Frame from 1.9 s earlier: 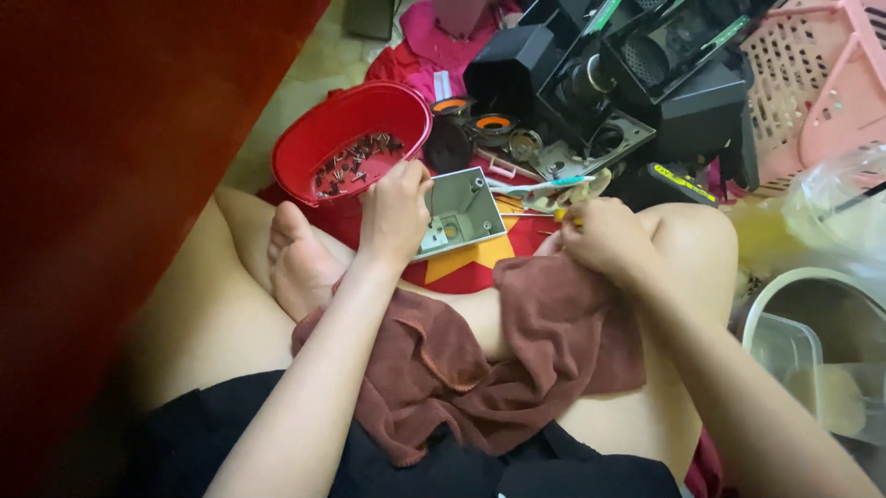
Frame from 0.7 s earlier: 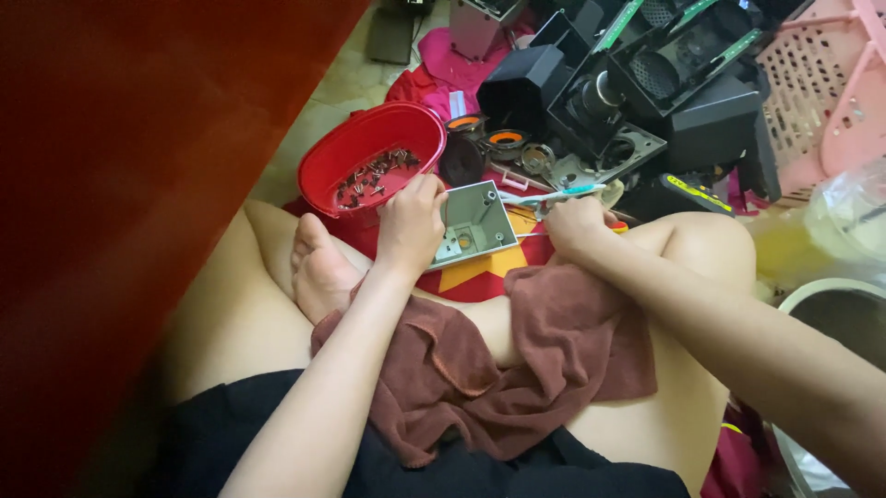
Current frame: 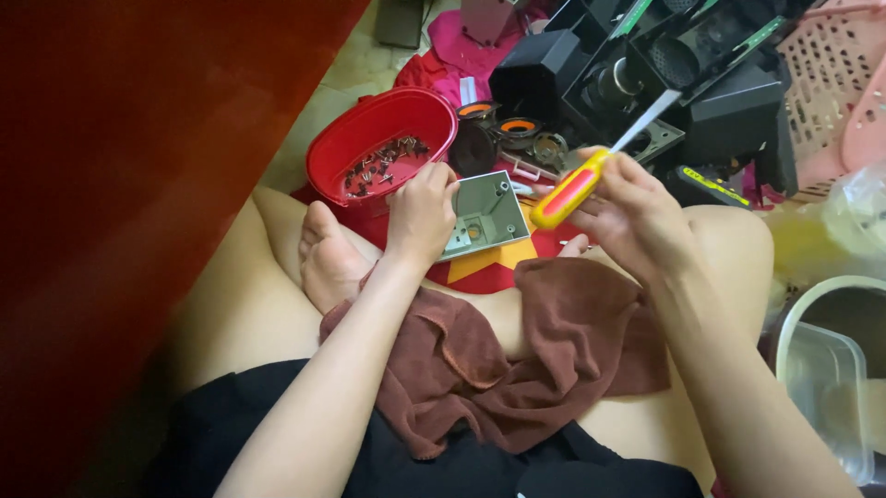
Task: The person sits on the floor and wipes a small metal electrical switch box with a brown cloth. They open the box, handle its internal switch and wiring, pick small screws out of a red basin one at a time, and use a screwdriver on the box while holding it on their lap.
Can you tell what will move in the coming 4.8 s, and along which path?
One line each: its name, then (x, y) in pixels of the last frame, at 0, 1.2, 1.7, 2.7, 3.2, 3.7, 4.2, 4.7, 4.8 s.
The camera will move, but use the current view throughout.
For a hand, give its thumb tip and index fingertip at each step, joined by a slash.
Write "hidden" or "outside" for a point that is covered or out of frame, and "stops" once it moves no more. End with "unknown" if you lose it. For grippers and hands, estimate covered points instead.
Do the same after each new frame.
yellow and red screwdriver: (588, 176) (580, 214) (545, 200) (537, 201) (536, 201) (517, 199) (500, 209) (511, 213) (507, 213)
right hand: (605, 164)/(581, 152) (589, 214)/(598, 203) (537, 180)/(557, 189) (531, 181)/(550, 188) (529, 184)/(550, 190) (507, 200)/(527, 177) (513, 224)/(503, 194) (509, 215)/(523, 187) (515, 227)/(514, 202)

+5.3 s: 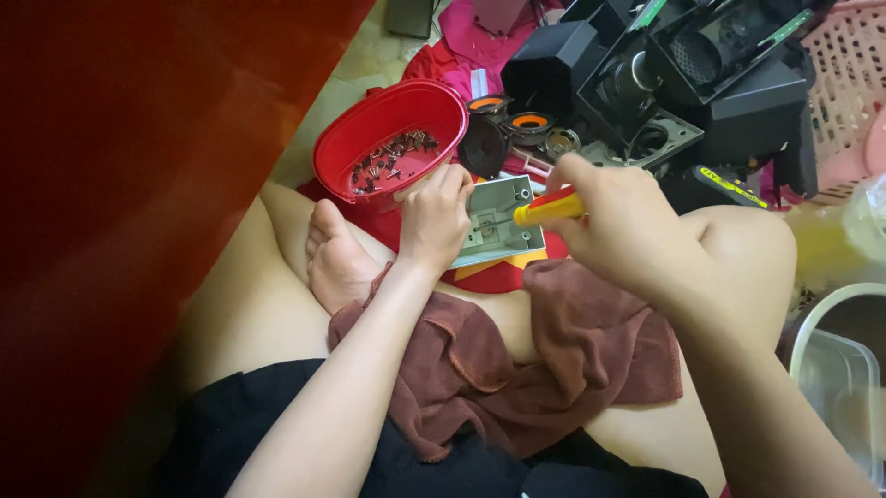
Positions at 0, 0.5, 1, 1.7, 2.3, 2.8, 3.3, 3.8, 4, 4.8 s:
yellow and red screwdriver: (536, 212) (524, 211) (525, 215) (522, 215) (526, 223) (515, 219) (521, 218) (520, 224) (517, 230) (525, 233)
right hand: (548, 226)/(555, 193) (521, 223)/(548, 195) (531, 223)/(552, 195) (505, 212)/(552, 206) (531, 215)/(572, 219) (513, 210)/(561, 221) (520, 214)/(558, 208) (517, 241)/(543, 206) (514, 250)/(538, 229) (527, 241)/(550, 225)

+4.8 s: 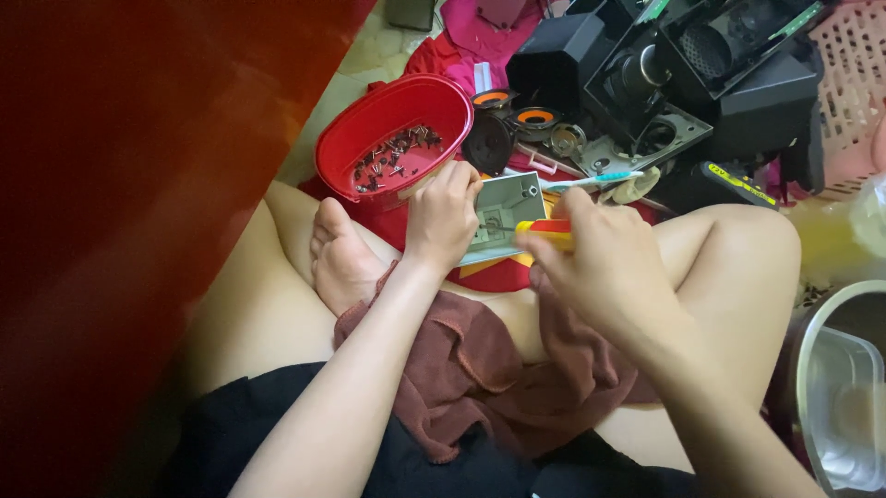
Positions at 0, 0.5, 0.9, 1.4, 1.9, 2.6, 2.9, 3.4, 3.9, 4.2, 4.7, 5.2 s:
right hand: (536, 238)/(560, 222) (525, 219)/(579, 234) (527, 238)/(540, 225) (530, 258)/(545, 222) (519, 240)/(545, 227) (523, 218)/(547, 212) (532, 250)/(542, 214) (526, 231)/(555, 215) (528, 210)/(569, 214) (529, 201)/(568, 213) (533, 194)/(572, 209) (546, 193)/(583, 211)

